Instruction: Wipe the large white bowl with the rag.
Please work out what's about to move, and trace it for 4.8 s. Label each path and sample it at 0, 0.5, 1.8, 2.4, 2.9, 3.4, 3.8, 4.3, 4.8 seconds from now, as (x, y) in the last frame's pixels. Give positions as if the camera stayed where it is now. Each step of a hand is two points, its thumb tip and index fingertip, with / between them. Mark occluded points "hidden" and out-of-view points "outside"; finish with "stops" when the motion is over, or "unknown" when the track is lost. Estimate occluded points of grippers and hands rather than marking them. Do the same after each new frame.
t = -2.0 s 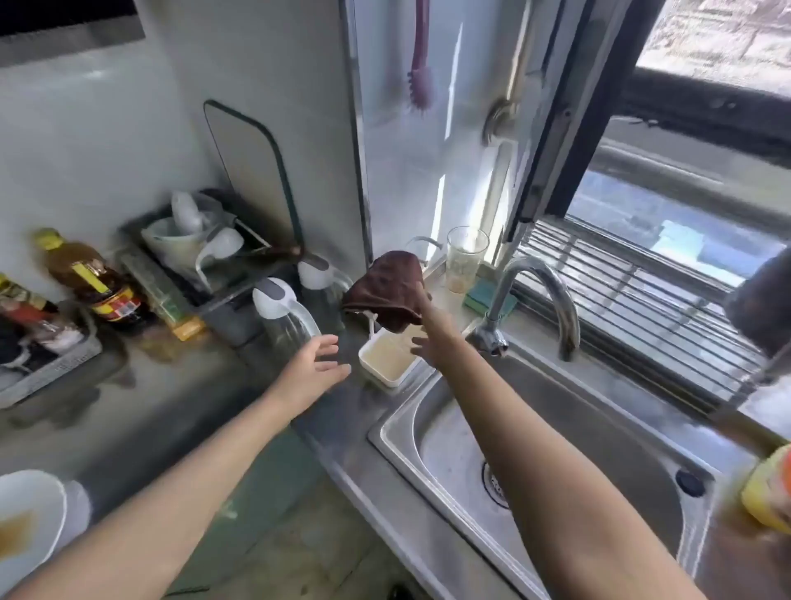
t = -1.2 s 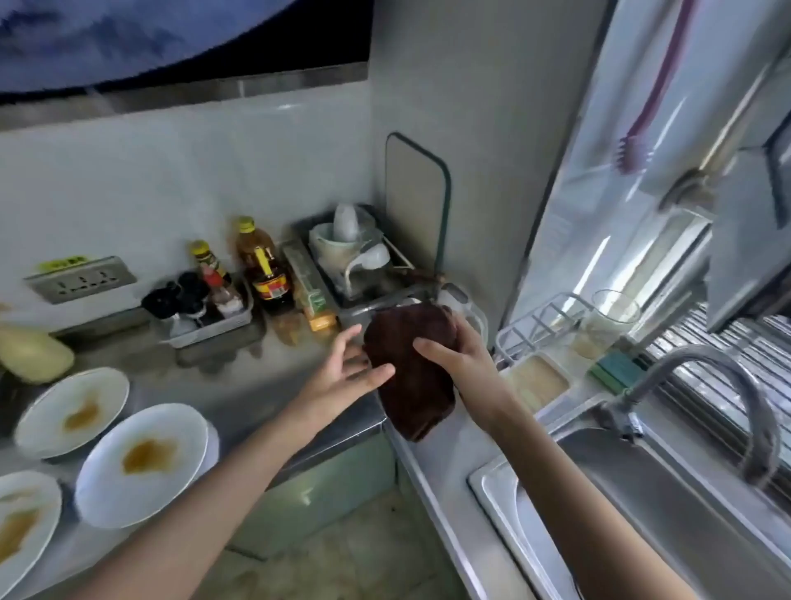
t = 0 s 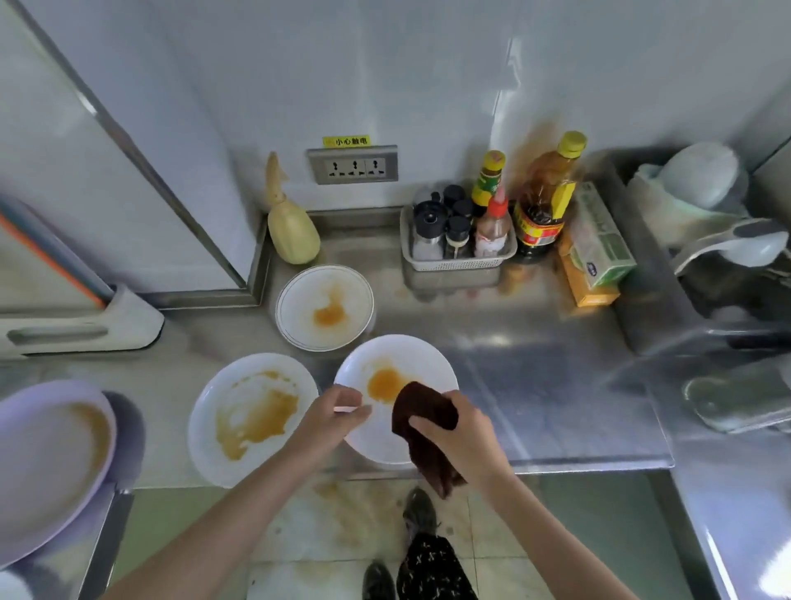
dark brown rag: (426, 427) (440, 347) (431, 212) (448, 198) (442, 200) (486, 282) (445, 214) (510, 265) (453, 237)
large white bowl: (395, 396) (396, 401) (397, 275) (409, 270) (386, 284) (409, 293) (406, 299) (428, 278) (419, 327)
left hand: (371, 405)/(365, 397) (342, 372)/(339, 372) (333, 209)/(347, 221) (339, 197)/(352, 218) (346, 193)/(356, 203) (346, 250)/(355, 269) (407, 208)/(374, 234) (363, 237)/(374, 275) (428, 232)/(409, 261)
right hand: (414, 416)/(433, 402) (433, 364)/(454, 356) (415, 244)/(418, 205) (434, 246)/(438, 189) (434, 216)/(451, 177) (475, 284)/(509, 254) (445, 238)/(443, 194) (492, 282)/(535, 250) (457, 261)/(458, 217)

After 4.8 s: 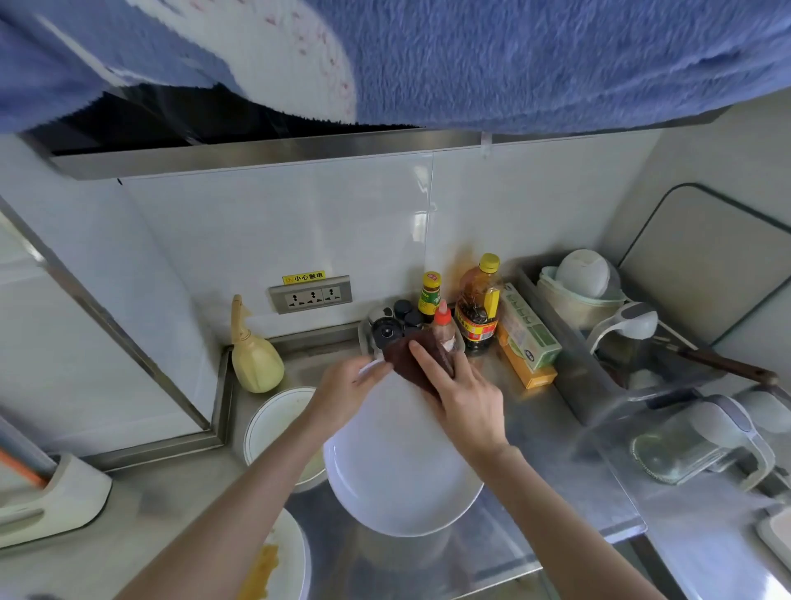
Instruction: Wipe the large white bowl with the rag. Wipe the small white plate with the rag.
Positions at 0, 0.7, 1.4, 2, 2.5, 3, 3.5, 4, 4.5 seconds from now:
dark brown rag: (417, 359) (394, 451) (470, 467) (481, 428) (485, 407) (399, 438) (353, 435) (319, 432) (359, 424)
large white bowl: (403, 448) (388, 404) (402, 471) (423, 429) (431, 430) stops
small white plate with lined rim: (282, 433) (282, 433) (282, 433) (282, 433) (282, 433) (294, 434) (300, 426) (325, 397) (325, 408)
left hand: (397, 360)/(382, 385) (321, 402)/(334, 406) (342, 435)/(351, 457) (375, 456)/(375, 442) (363, 436)/(352, 445) (306, 466)/(298, 469) (267, 467)/(251, 448) (262, 423)/(264, 396) (254, 403)/(256, 380)
right hand: (423, 378)/(418, 341) (386, 464)/(391, 426) (454, 453)/(465, 447) (474, 443)/(481, 417) (480, 414)/(493, 402) (394, 454)/(401, 428) (344, 447)/(354, 419) (326, 470)/(317, 432) (333, 444)/(334, 416)

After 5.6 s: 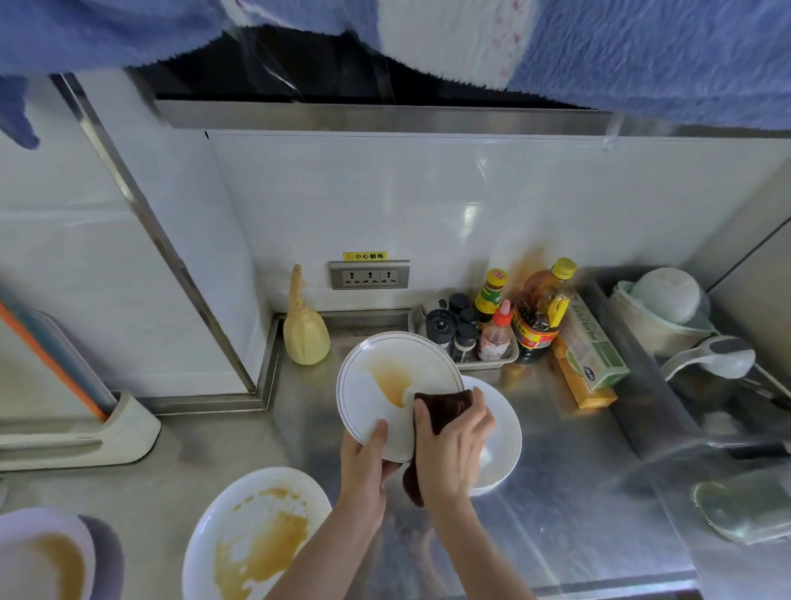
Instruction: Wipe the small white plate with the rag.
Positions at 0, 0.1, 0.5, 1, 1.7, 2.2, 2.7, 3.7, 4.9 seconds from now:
dark brown rag: (438, 421) (439, 413) (464, 373) (457, 375) (434, 411) (455, 364) (413, 357) (452, 415) (465, 414)
small white plate with lined rim: (399, 395) (403, 387) (403, 391) (399, 405) (410, 402) (414, 418) (431, 407) (408, 380) (419, 382)
left hand: (387, 422)/(380, 401) (388, 415)/(384, 395) (381, 408)/(374, 386) (368, 403)/(358, 376) (381, 393)/(379, 371) (380, 401)/(387, 374) (397, 395)/(402, 361) (387, 381)/(368, 373) (386, 341)/(380, 355)
right hand: (416, 402)/(468, 389) (402, 415)/(436, 391) (446, 390)/(446, 373) (449, 393)/(441, 377) (424, 422)/(416, 403) (453, 380)/(455, 354) (409, 364)/(412, 349) (448, 403)/(445, 376) (459, 400)/(462, 395)

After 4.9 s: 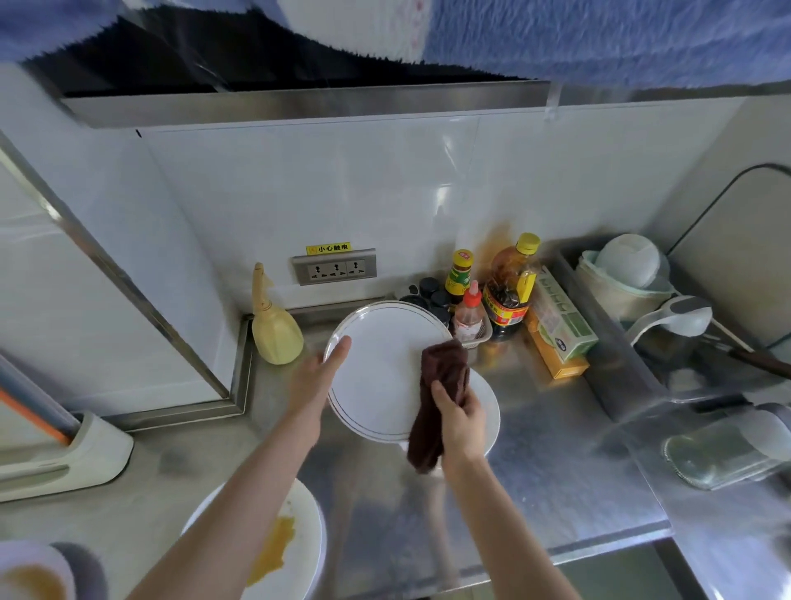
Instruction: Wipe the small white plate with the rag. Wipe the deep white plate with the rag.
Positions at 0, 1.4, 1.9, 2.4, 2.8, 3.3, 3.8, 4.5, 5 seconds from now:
dark brown rag: (438, 398) (363, 421) (362, 444) (363, 470) (343, 512) (304, 542) (235, 462) (250, 476) (261, 475)
small white plate with lined rim: (391, 371) (328, 408) (324, 412) (314, 411) (295, 423) stops
deep white plate: (253, 544) (253, 544) (253, 544) (253, 544) (253, 544) (227, 536) (203, 477) (221, 457) (207, 451)
left hand: (351, 334)/(348, 348) (282, 452)/(286, 448) (294, 452)/(295, 451) (300, 450)/(296, 460) (199, 557)/(170, 562) (194, 558)/(167, 541) (110, 481)/(168, 457) (140, 450)/(174, 438) (137, 427)/(167, 420)
right hand: (431, 385)/(433, 380) (359, 414)/(365, 410) (357, 433)/(363, 439) (355, 457)/(363, 458) (332, 486)/(337, 485) (300, 521)/(306, 509) (231, 474)/(253, 455) (244, 471)/(254, 454) (258, 473)/(271, 471)

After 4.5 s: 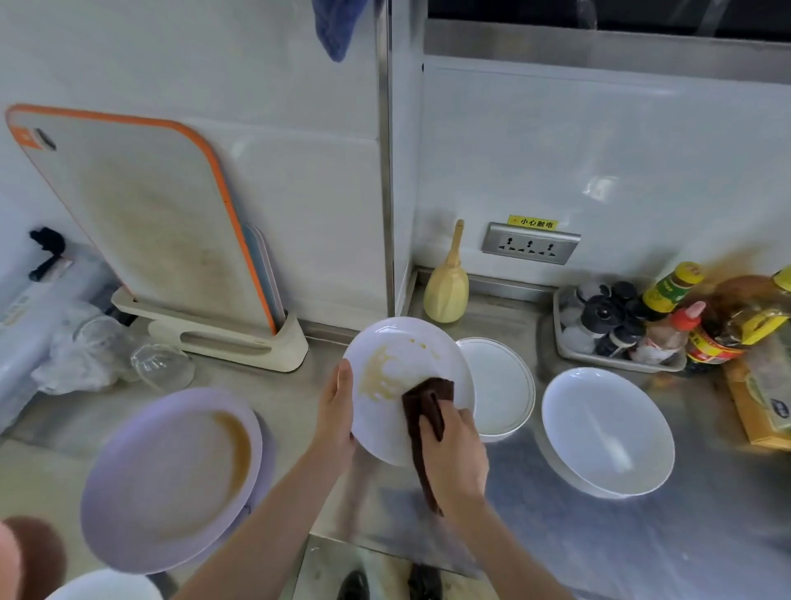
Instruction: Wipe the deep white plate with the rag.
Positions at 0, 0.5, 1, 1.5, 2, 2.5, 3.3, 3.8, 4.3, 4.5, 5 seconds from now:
dark brown rag: (428, 418) (435, 421) (445, 410) (438, 425) (447, 405) (456, 411) (456, 424) (450, 396) (419, 410) (446, 386) (416, 394)
deep white plate: (408, 391) (403, 382) (400, 373) (432, 356) (433, 340) (425, 354) (418, 379) (423, 395) (433, 401) (441, 399) (437, 405)
left hand: (350, 359)/(370, 359) (353, 339)/(376, 342) (355, 318)/(375, 329) (407, 395)/(404, 373) (409, 372)/(387, 346) (397, 374)/(380, 346) (361, 342)/(393, 341) (395, 346)/(400, 366) (390, 342)/(392, 378) (401, 337)/(401, 372) (404, 339)/(403, 369)
right hand: (426, 412)/(433, 399) (436, 418)/(442, 420) (442, 405)/(479, 389) (430, 403)/(446, 410) (451, 384)/(465, 392) (458, 389)/(467, 394) (455, 407)/(493, 407) (436, 393)/(455, 387) (417, 444)/(409, 410) (437, 415)/(435, 379) (420, 433)/(409, 394)

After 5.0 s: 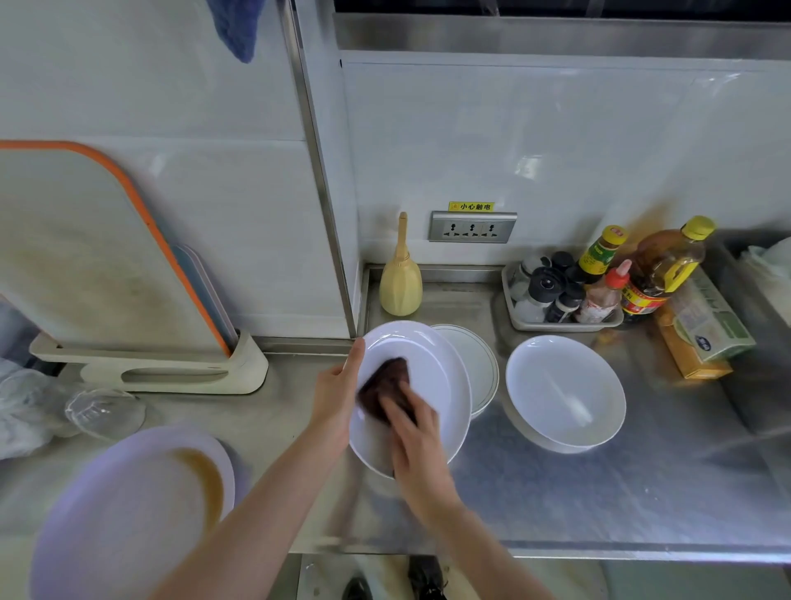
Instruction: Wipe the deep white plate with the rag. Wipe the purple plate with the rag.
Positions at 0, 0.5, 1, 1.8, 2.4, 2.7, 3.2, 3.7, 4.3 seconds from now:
dark brown rag: (386, 391) (410, 343) (384, 436) (395, 469) (393, 451) (392, 421) (395, 446) (334, 447) (214, 541)
deep white plate: (407, 398) (408, 406) (370, 409) (337, 417) (331, 406) stops
left hand: (365, 339)/(369, 369) (361, 344)/(350, 387) (324, 375)/(337, 412) (299, 416)/(293, 414) (293, 404)/(277, 407) (293, 414)/(267, 405) (288, 430)/(266, 411) (306, 414)/(307, 417) (138, 537)/(121, 547)
right hand: (395, 428)/(378, 392) (419, 382)/(407, 341) (386, 449)/(386, 415) (403, 421)/(397, 433) (393, 404)/(395, 408) (388, 404)/(401, 409) (390, 420)/(404, 424) (323, 412)/(323, 419) (189, 536)/(214, 522)

